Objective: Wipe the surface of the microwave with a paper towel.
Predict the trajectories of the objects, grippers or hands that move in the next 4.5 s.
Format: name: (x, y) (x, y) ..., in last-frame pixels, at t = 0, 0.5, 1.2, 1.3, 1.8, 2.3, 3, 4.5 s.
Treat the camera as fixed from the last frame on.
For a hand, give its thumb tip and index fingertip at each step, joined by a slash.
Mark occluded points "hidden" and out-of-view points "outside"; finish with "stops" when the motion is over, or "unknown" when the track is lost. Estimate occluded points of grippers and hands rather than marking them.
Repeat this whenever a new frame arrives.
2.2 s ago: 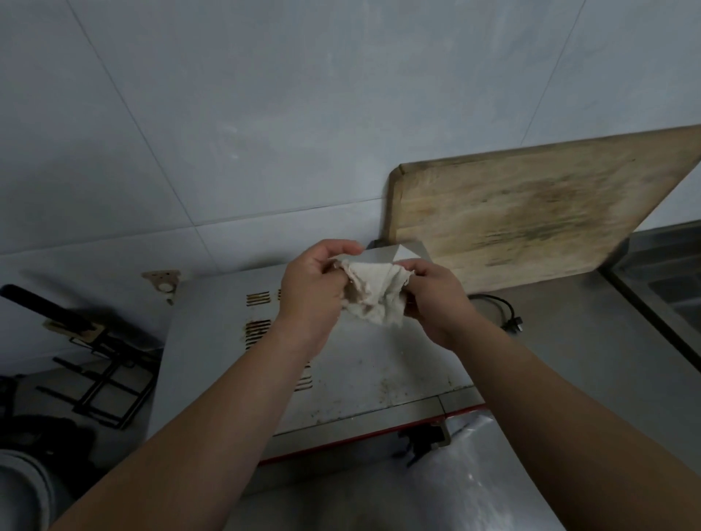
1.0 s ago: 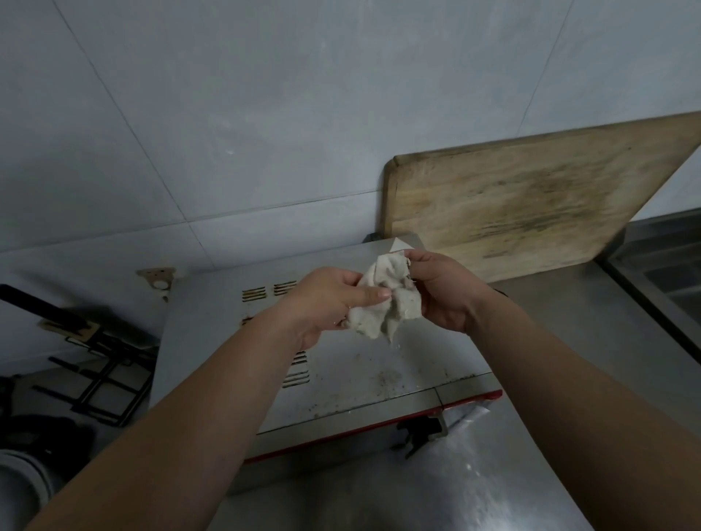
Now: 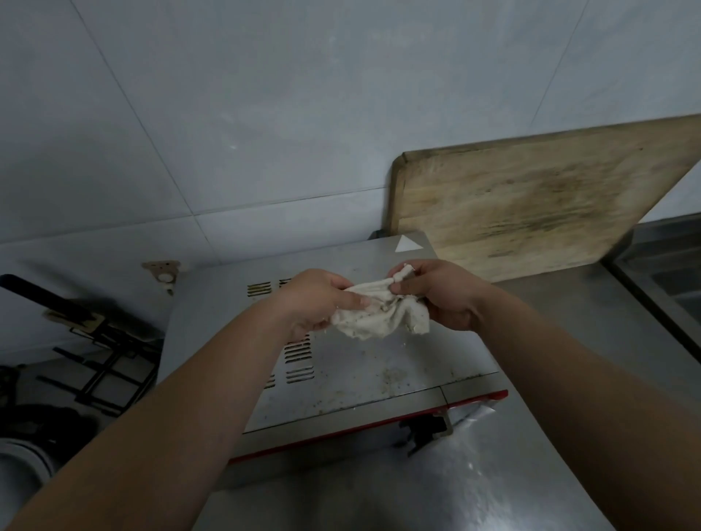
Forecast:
crumpled white paper towel: (381, 310) (389, 288) (378, 299) (381, 306) (379, 315) (363, 319) (378, 304) (384, 249)
left hand: (372, 304)/(367, 300) (366, 306)/(368, 290) (354, 283)/(347, 293) (355, 283)/(349, 291) (331, 319)/(348, 302) (324, 303)/(328, 295) (307, 299)/(286, 272) (299, 298)/(282, 272)
right hand: (392, 291)/(387, 285) (403, 257)/(392, 256) (401, 293)/(401, 284) (402, 292)/(403, 286) (412, 310)/(407, 302) (380, 312)/(383, 306) (329, 343)/(357, 297) (361, 272)/(362, 254)

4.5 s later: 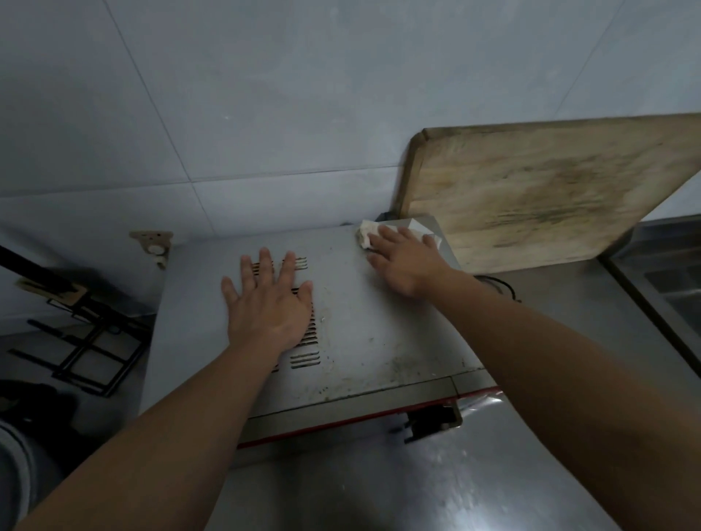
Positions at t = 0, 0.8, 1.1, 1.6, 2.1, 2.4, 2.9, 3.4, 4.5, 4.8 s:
crumpled white paper towel: (396, 232) (408, 226) (425, 251) (432, 298) (399, 306) (345, 363) (349, 257) (329, 366) (253, 244) (219, 251)
left hand: (306, 279)/(287, 250) (311, 281)/(289, 250) (313, 281)/(288, 250) (314, 281)/(289, 251) (279, 290)/(275, 259) (261, 305)/(253, 272) (244, 301)/(235, 271) (244, 303)/(234, 270) (230, 302)/(216, 274) (161, 313)/(144, 280)
right hand: (372, 254)/(371, 236) (396, 248)/(395, 234) (398, 286)/(403, 253) (415, 334)/(408, 295) (367, 348)/(369, 304) (317, 420)/(314, 359) (317, 282)/(325, 255) (307, 404)/(310, 354) (221, 271)/(224, 242) (187, 283)/(192, 251)

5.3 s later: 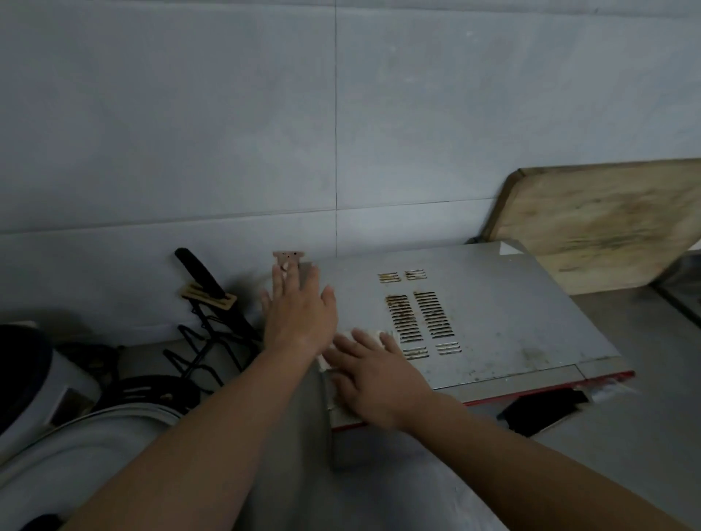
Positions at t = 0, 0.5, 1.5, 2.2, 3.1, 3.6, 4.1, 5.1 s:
crumpled white paper towel: (353, 345) (352, 347) (349, 263) (379, 344) (391, 366) (368, 395) (351, 335) (339, 355)
left hand: (325, 283)/(312, 262) (408, 366)/(383, 325) (400, 276)/(365, 250) (420, 381)/(401, 334) (433, 403)/(411, 351) (404, 443)/(385, 398) (391, 355)/(368, 318) (357, 355)/(338, 330)
right hand: (333, 371)/(322, 347) (441, 297)/(439, 284) (432, 310)/(442, 281) (433, 309)/(442, 283) stops

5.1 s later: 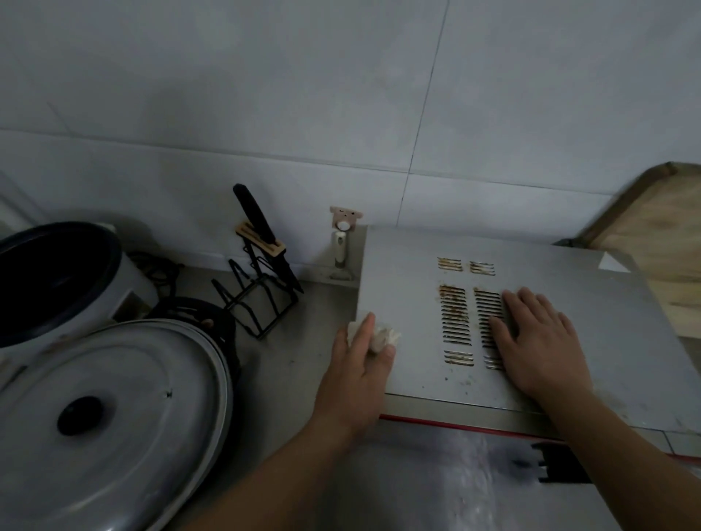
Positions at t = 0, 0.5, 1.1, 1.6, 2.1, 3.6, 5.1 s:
crumpled white paper towel: (372, 336) (361, 324) (354, 344) (362, 259) (344, 367) (352, 312) (356, 278)
left hand: (392, 343)/(377, 309) (372, 324)/(375, 322) (350, 331)/(377, 342) (357, 244)/(378, 269) (350, 358)/(345, 334) (354, 291)/(373, 317) (360, 267)/(378, 289)
right hand: (495, 316)/(509, 289) (494, 316)/(508, 289) (392, 283)/(405, 253) stops

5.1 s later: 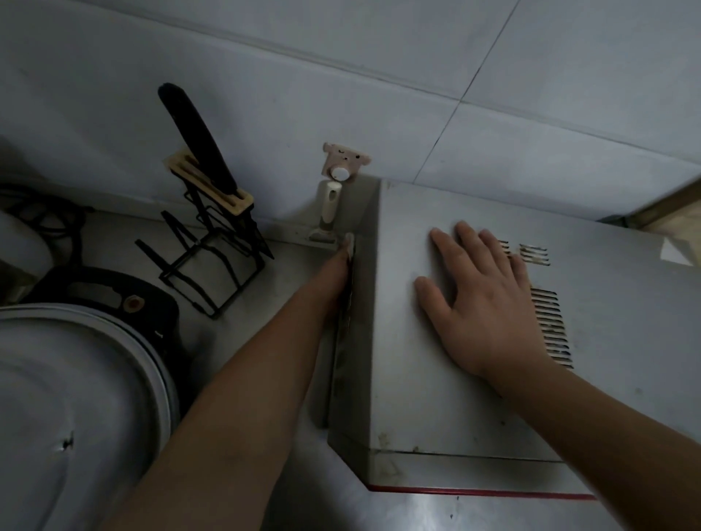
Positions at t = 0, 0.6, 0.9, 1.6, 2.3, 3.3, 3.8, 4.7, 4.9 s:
crumpled white paper towel: (349, 246) (335, 435) (343, 454) (504, 490) (551, 385) outside (562, 487) (616, 519) outside
left hand: (358, 233)/(375, 260) (336, 434)/(347, 429) (362, 479)/(348, 398) (555, 452)/(541, 365) (468, 329)/(456, 272) (621, 429)/(631, 364) (643, 465)/(639, 374) (633, 460)/(638, 374) (634, 457)/(641, 373)
right hand: (424, 277)/(442, 225) (422, 276)/(442, 229) (421, 279)/(440, 233) (689, 379)/(630, 361) (514, 451)/(513, 377) (674, 515)/outside (577, 473)/(543, 444) (608, 494)/(606, 488) (583, 523)/(606, 507)

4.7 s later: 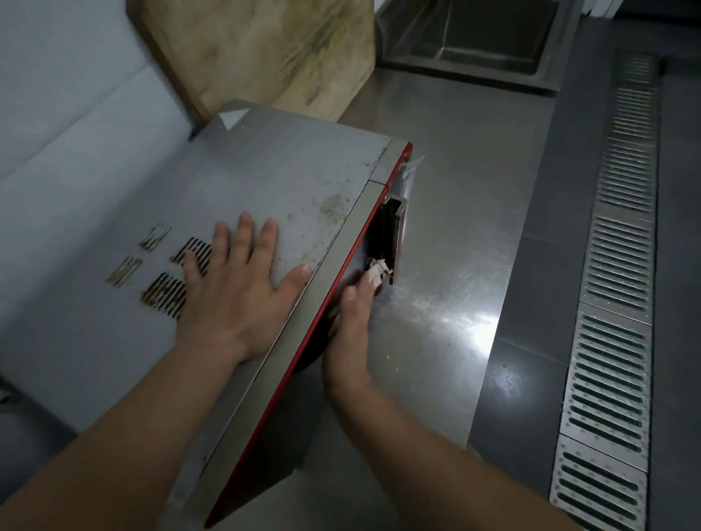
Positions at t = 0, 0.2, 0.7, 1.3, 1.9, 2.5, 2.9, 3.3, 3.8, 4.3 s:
crumpled white paper towel: (376, 275) (359, 282) (382, 303) (302, 327) (338, 375) (307, 416) (307, 436) (302, 421) (358, 355) (388, 245)
left hand: (304, 262)/(267, 214) (302, 260)/(266, 212) (298, 260)/(268, 215) (294, 261)/(265, 217) (281, 319)/(274, 259) (256, 353)/(271, 286) (259, 351)/(272, 284) (253, 353)/(272, 290) (259, 345)/(280, 293) (252, 330)/(258, 270)
right hand: (343, 280)/(368, 263) (305, 339)/(341, 292) (369, 292)/(365, 292) (266, 397)/(299, 331) (320, 390)/(315, 369) (272, 458)/(301, 404) (280, 449)/(294, 403) (249, 483)/(291, 427) (346, 334)/(327, 337) (349, 237)/(369, 226)

